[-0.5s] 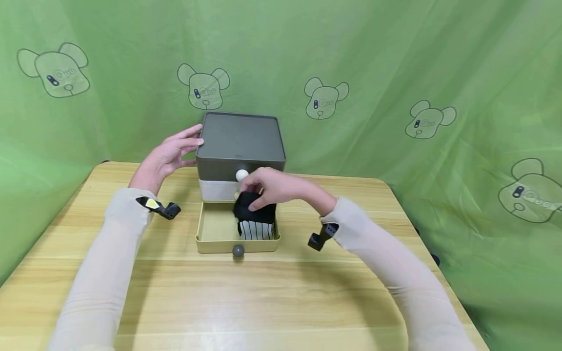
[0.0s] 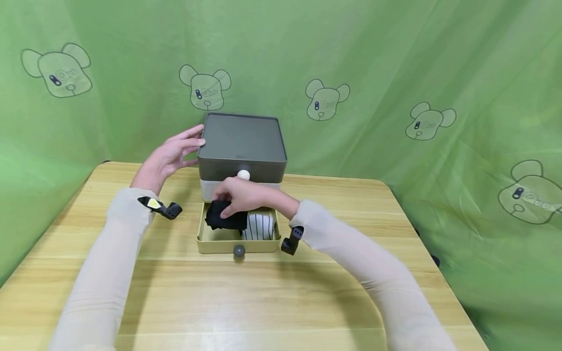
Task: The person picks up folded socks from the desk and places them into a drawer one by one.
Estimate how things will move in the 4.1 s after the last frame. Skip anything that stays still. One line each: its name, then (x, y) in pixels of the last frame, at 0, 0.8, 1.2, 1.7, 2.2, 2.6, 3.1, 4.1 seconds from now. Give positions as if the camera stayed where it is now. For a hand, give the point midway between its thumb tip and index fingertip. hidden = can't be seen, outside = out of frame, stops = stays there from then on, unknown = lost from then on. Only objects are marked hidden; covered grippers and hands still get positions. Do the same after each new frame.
folded black socks: (226, 216) (222, 227) stops
right hand: (234, 213) (230, 223) (229, 226) (226, 220) (225, 215) (227, 209) (242, 222) (255, 261)

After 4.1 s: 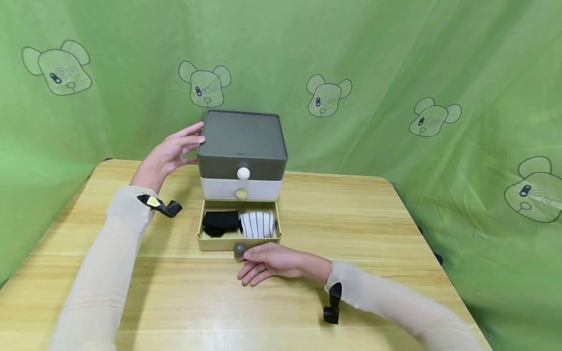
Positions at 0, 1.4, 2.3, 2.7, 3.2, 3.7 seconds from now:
folded black socks: (221, 222) (221, 217) (223, 209) (224, 205) hidden hidden
yellow drawer with gray knob: (240, 230) (239, 224) (240, 218) (240, 214) (240, 209) (241, 207)
right hand: (256, 259) (251, 248) (253, 235) (253, 229) (252, 222) (253, 218)

